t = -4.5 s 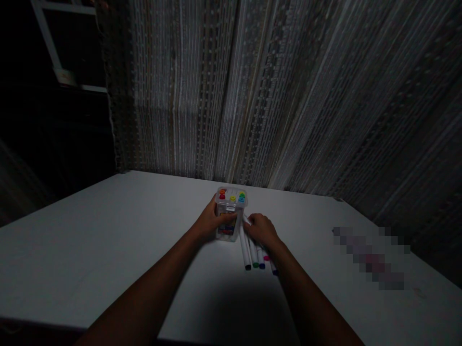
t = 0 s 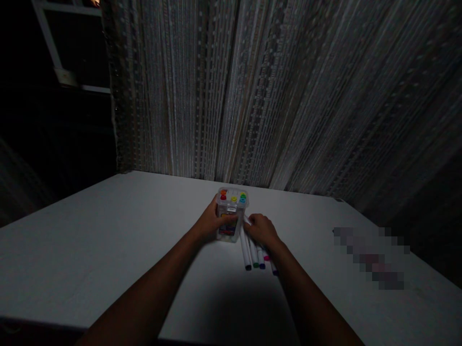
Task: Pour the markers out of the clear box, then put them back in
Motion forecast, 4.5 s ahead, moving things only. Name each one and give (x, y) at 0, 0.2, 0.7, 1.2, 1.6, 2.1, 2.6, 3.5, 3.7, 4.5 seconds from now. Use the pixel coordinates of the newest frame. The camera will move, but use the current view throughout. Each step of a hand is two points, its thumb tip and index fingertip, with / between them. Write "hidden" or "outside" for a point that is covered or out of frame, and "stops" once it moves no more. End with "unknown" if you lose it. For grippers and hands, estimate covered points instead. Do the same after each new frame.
light blue capped marker: (250, 223) (250, 223) (250, 223) (250, 222) (250, 223) (250, 223) (250, 223) (251, 169) (240, 182) hidden
right hand: (246, 223)/(247, 225) (246, 223)/(247, 225) (245, 222)/(247, 226) (246, 223)/(247, 226) (246, 223)/(247, 226) (246, 222)/(247, 225) (245, 223)/(247, 226) (241, 171)/(245, 167) (233, 183)/(234, 190) (230, 191)/(231, 198)

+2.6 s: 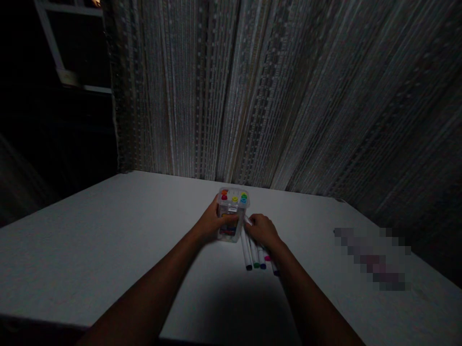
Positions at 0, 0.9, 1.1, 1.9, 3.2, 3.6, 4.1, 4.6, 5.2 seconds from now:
light blue capped marker: (250, 223) (255, 171) (245, 184) hidden (240, 199) stops
right hand: (246, 223)/(248, 226) (242, 171)/(246, 168) (234, 184)/(235, 191) (230, 191)/(231, 198) (238, 195)/(230, 194) (239, 191)/(231, 193) (242, 189)/(233, 190) (234, 193)/(226, 191) (231, 192)/(221, 188)

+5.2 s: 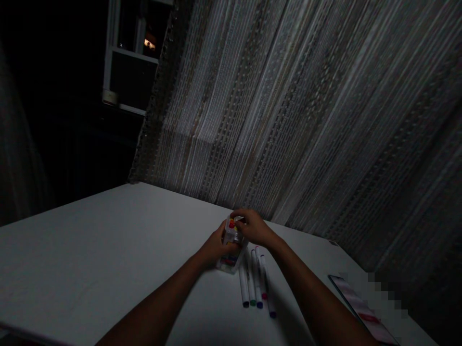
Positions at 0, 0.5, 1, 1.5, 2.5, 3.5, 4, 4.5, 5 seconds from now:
purple capped marker: (268, 285) (268, 285) (268, 285) (268, 285) (280, 294) (278, 296) (279, 301) stops
left hand: (238, 248)/(237, 223) (239, 247)/(235, 222) (239, 248)/(236, 224) (240, 247)/(236, 225) (242, 247)/(237, 231) (241, 246)/(235, 236) stops
right hand: (237, 223)/(228, 217) (241, 222)/(232, 216) (242, 229)/(230, 221) (240, 224)/(231, 224) (268, 265)/(265, 260) (264, 263)/(265, 261) (255, 264)/(256, 260) (263, 263)/(263, 260) (263, 268)/(261, 255)

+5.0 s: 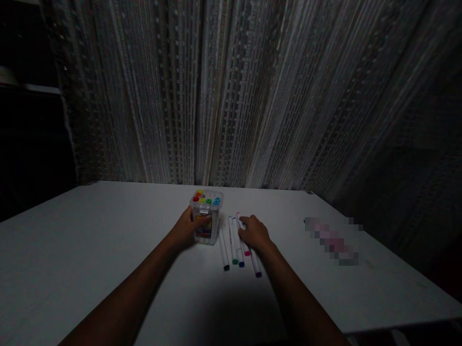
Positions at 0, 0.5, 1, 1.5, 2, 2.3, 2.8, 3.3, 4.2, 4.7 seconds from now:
pink capped marker: (243, 234) (245, 241) (246, 244) (245, 245) (244, 249) stops
purple capped marker: (253, 252) (253, 252) (253, 252) (253, 252) (253, 252) (252, 252) (253, 248) (238, 250) (242, 253) (242, 253)
dark blue capped marker: (238, 241) (238, 241) (238, 241) (238, 241) (238, 241) (238, 241) (238, 241) (238, 241) (235, 250) (234, 251)
right hand: (241, 229)/(240, 218) (241, 225)/(241, 220) (240, 227)/(239, 216) (241, 227)/(236, 216) (241, 229)/(238, 221) (248, 227)/(243, 219) (247, 224)/(246, 221) (237, 224)/(239, 220) (231, 231)/(227, 222) (242, 226)/(238, 221)

